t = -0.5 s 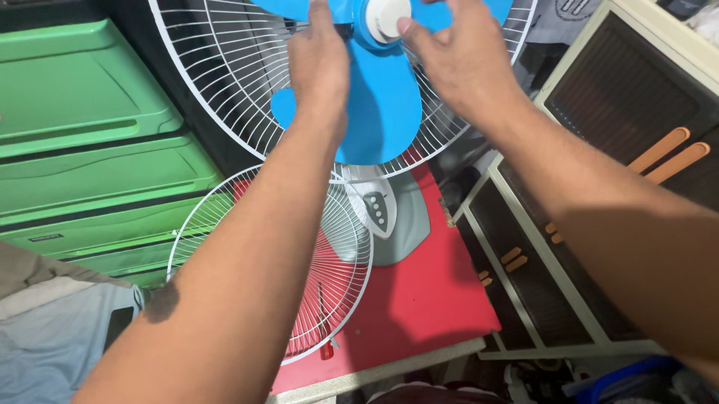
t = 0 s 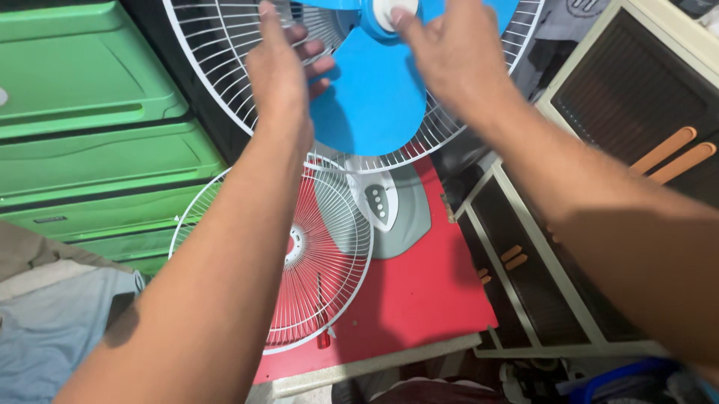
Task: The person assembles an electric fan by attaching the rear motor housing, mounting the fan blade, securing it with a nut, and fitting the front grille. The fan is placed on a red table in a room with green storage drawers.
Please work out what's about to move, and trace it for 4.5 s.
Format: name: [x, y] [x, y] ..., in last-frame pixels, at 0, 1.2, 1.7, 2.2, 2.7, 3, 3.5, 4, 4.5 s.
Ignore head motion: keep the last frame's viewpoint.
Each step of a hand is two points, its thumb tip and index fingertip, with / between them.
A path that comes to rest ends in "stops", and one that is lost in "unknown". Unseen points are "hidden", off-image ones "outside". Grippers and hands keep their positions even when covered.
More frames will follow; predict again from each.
blue fan blade: [380, 50] [377, 111] stops
white round blade nut: [394, 10] hidden hidden hidden hidden hidden hidden outside outside
small metal screw: [355, 323] [355, 323] [351, 307] [349, 296] [347, 288] hidden hidden hidden hidden
left hand: [264, 7]/[307, 34] [400, 228]/[399, 240] [359, 314]/[345, 290] [356, 303]/[354, 287] [354, 290]/[358, 300] [343, 280]/[331, 283] [373, 246]/[387, 257] [357, 22]/[366, 25] outside
right hand: [394, 24]/[414, 26] [406, 122]/[427, 129] [413, 170]/[428, 181] [395, 194]/[409, 207] [405, 205]/[417, 217] [418, 216]/[427, 229] [426, 182]/[416, 183] outside outside

